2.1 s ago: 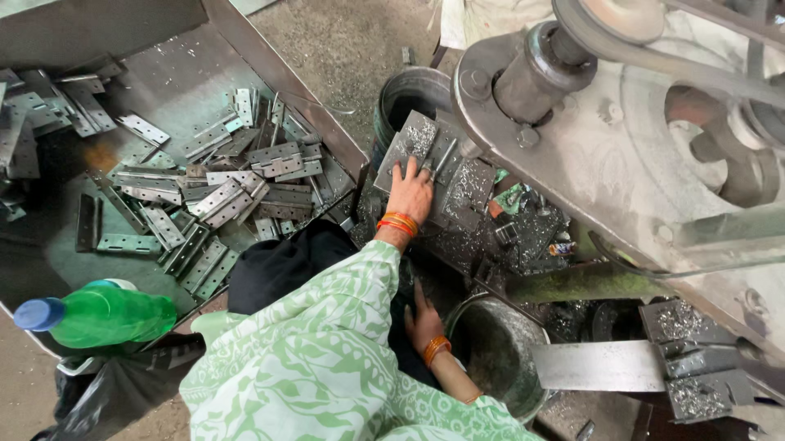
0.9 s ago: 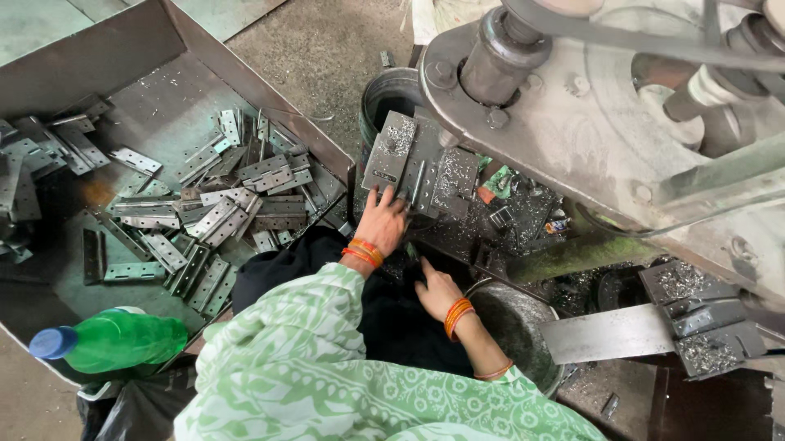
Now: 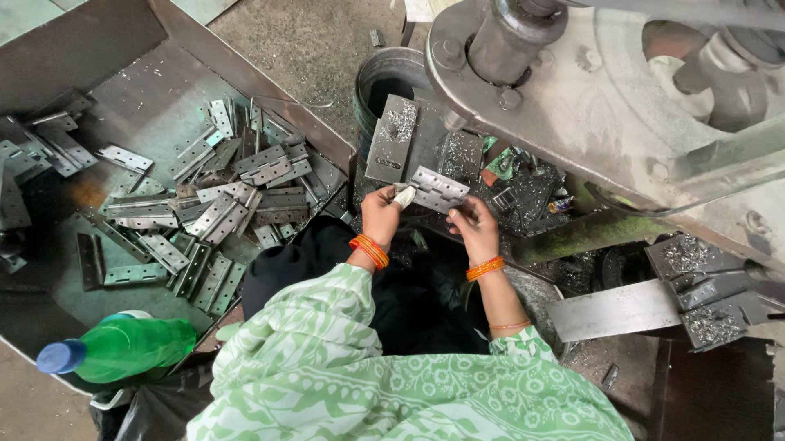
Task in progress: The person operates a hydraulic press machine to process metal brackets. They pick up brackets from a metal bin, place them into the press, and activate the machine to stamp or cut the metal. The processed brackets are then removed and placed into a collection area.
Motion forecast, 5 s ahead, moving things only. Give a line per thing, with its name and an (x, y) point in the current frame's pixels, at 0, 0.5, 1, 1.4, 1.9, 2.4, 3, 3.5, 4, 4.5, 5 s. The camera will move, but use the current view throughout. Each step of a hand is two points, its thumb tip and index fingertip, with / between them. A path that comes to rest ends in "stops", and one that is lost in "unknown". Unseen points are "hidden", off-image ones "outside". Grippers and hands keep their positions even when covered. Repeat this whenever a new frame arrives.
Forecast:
steel hinge with holes: (439, 190) (424, 182) (422, 166) (425, 163) (425, 157) (424, 142) stops
machine lever with black knob: (422, 250) (422, 250) (426, 266) (424, 269) (417, 277) (413, 275) (415, 275) (414, 280) (418, 267) (415, 255) (421, 253)
left hand: (408, 195)/(410, 187) (406, 202)/(403, 183) (413, 198)/(413, 185) (415, 196)/(415, 184) (412, 190)/(412, 181) (414, 178)/(412, 169) (414, 178)/(412, 166) (417, 172)/(415, 159) (348, 172)/(349, 148) (265, 180)/(266, 170) (257, 177)/(261, 170)
right hand: (455, 213)/(462, 198) (429, 220)/(426, 200) (423, 295)/(429, 259) (422, 292)/(427, 258) (417, 302)/(421, 271) (417, 297)/(419, 268) (417, 290)/(416, 263) (415, 294)/(414, 267) (424, 288)/(423, 257) (419, 273)/(419, 247) (420, 272)/(420, 248)

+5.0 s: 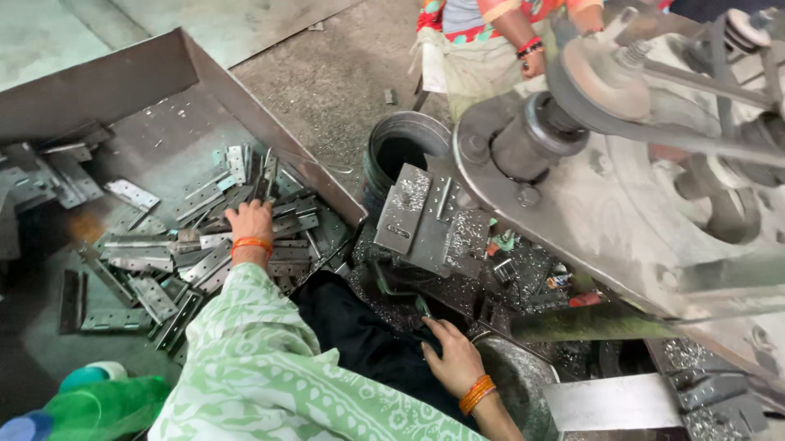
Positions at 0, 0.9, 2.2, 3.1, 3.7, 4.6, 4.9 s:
steel hinge with holes: (276, 214) (430, 264) (427, 237) (433, 219) (436, 222) (440, 210) (439, 208)
machine lever with black knob: (428, 328) (429, 343) (422, 340) (414, 355) (412, 358) (414, 352) (420, 346)
left hand: (263, 213)/(268, 206) (430, 277)/(427, 257) (424, 268)/(420, 256) (420, 250)/(420, 239) (422, 257)/(423, 242) (424, 242)/(426, 229) (426, 240)/(427, 227)
right hand: (423, 345)/(426, 318) (422, 360)/(427, 332) (426, 355)/(423, 333) (412, 367)/(410, 348) (412, 369)/(406, 351) (413, 365)/(408, 350) (422, 357)/(420, 339)

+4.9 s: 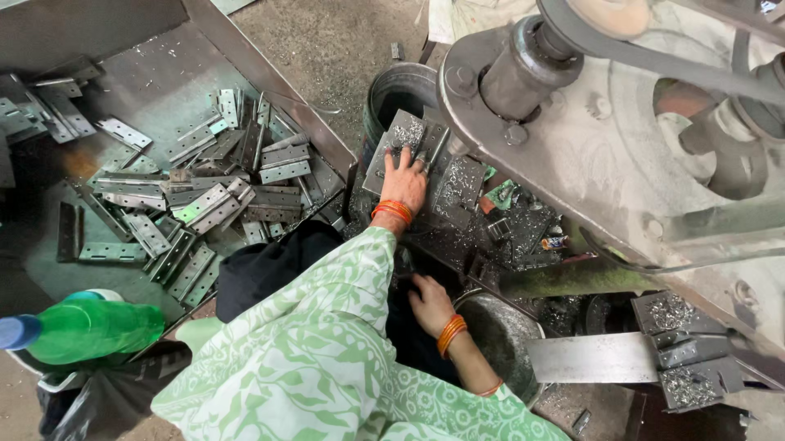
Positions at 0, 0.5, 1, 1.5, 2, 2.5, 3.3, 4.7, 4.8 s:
steel hinge with holes: (434, 147) (437, 139) (421, 192) (418, 205) (438, 210) (422, 188) (423, 178) (429, 153) (430, 149)
machine lever with black knob: (412, 283) (406, 291) (414, 281) (413, 277) (411, 268) (421, 258) (413, 281) (414, 276) (410, 288)
left hand: (421, 180)/(423, 169) (422, 176)/(423, 162) (397, 231)/(400, 218) (406, 225)/(410, 213) (407, 201)/(407, 185) (409, 217)/(410, 199) (412, 207)/(409, 196) (414, 184)/(414, 174) (416, 180)/(414, 171)
right hand: (413, 293)/(412, 278) (406, 302)/(398, 287) (415, 293)/(409, 278) (410, 289)/(422, 255) (460, 231)/(470, 215) (416, 266)/(422, 241) (411, 295)/(413, 272) (411, 289)/(413, 271) (408, 300)/(409, 281)

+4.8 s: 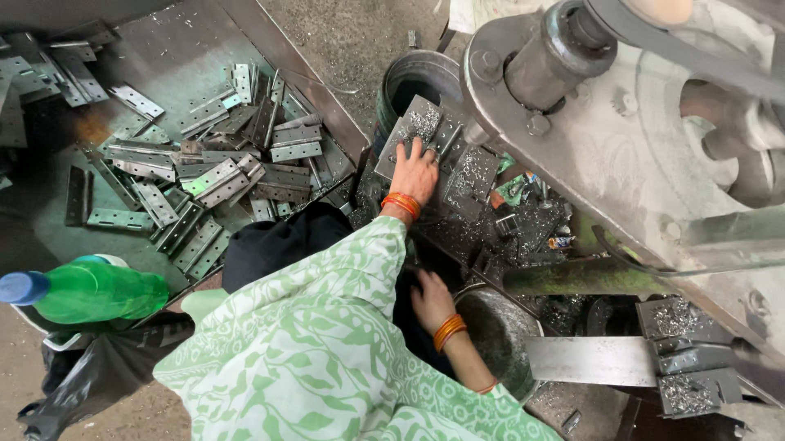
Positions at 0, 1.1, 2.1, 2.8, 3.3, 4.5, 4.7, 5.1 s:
steel hinge with holes: hidden hidden hidden (262, 143) (307, 127) (440, 157) (444, 153) (450, 147)
left hand: (431, 168)/(430, 160) (431, 172)/(430, 164) (297, 152)/(298, 138) (274, 144)/(273, 145) (309, 141)/(322, 117) (429, 188)/(428, 178) (431, 185)/(433, 170) (433, 176)/(435, 165)
right hand: (414, 288)/(416, 270) (413, 284)/(414, 266) (416, 279)/(417, 255) (414, 275)/(417, 251) (417, 272)/(420, 252) (416, 288)/(415, 266) (410, 294)/(409, 271) (414, 285)/(416, 265)

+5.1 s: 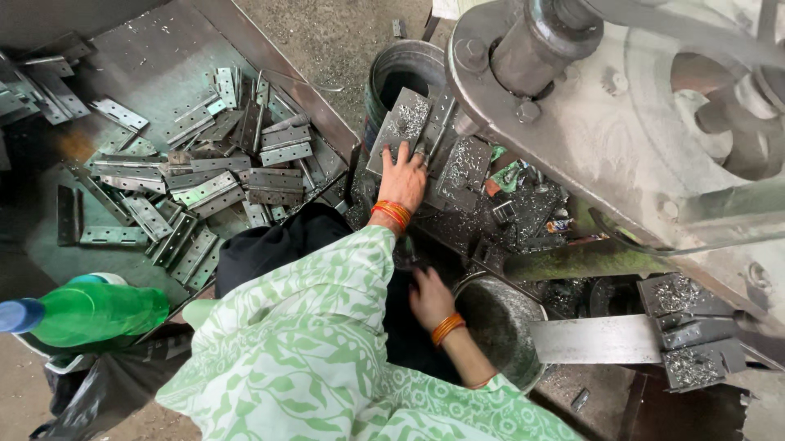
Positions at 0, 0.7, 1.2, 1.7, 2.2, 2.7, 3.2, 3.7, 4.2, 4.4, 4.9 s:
steel hinge with holes: (435, 142) (437, 136) (439, 127) (436, 132) (426, 181) (425, 193) (426, 176) (429, 161) (429, 156) (431, 150) (429, 149)
machine lever with black knob: (416, 274) (408, 285) (416, 271) (416, 272) (420, 265) (426, 251) (413, 251) (419, 261) (414, 274) stops
left hand: (421, 173)/(422, 161) (421, 170)/(420, 163) (425, 163)/(426, 149) (419, 168)/(419, 156) (406, 218)/(409, 203) (405, 209)/(414, 190) (387, 182)/(388, 157) (415, 190)/(416, 177) (414, 182)/(416, 168) (418, 178)/(418, 168) (419, 181)/(424, 166)
right hand: (411, 286)/(411, 265) (406, 297)/(403, 279) (415, 280)/(412, 264) (414, 281)/(412, 264) (419, 272)/(412, 255) (425, 248)/(445, 215) (438, 208)/(445, 191) (416, 276)/(427, 246) (407, 291)/(408, 261) (414, 281)/(414, 258) (415, 282)/(414, 260)

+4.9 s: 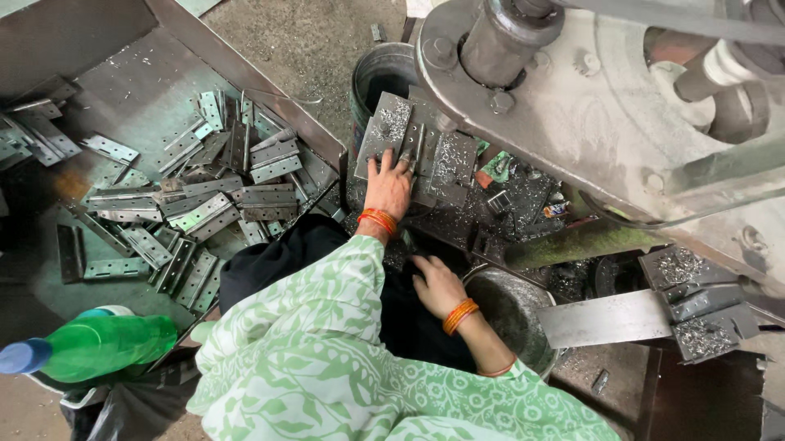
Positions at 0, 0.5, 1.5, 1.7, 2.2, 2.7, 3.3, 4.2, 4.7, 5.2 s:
steel hinge with holes: (415, 146) (417, 141) (420, 128) (425, 127) (417, 116) (417, 116) (417, 116) (417, 116) (417, 116) hidden
steel hinge with holes: (266, 196) (266, 196) (266, 196) (266, 196) (266, 196) (250, 187) (257, 187) (402, 169) (409, 149) (407, 135)
machine lever with black knob: (418, 266) (410, 279) (416, 268) (408, 284) (412, 258) (415, 250) (415, 253) (414, 259) (409, 280) (413, 268)
left hand: (408, 179)/(412, 163) (405, 181)/(407, 165) (413, 166)/(411, 156) (416, 163)/(414, 150) (294, 156)/(291, 136) (280, 183)/(280, 182) (268, 185)/(265, 184) (401, 204)/(399, 192) (406, 185)/(403, 174) (400, 177)/(399, 170)
right hand: (416, 278)/(412, 257) (407, 293)/(403, 272) (416, 279)/(411, 260) (408, 294)/(401, 275) (407, 267)/(405, 244) (408, 261)/(405, 241) (411, 261)/(406, 244) (411, 269)/(410, 251) (406, 293)/(400, 273) (412, 275)/(409, 259)

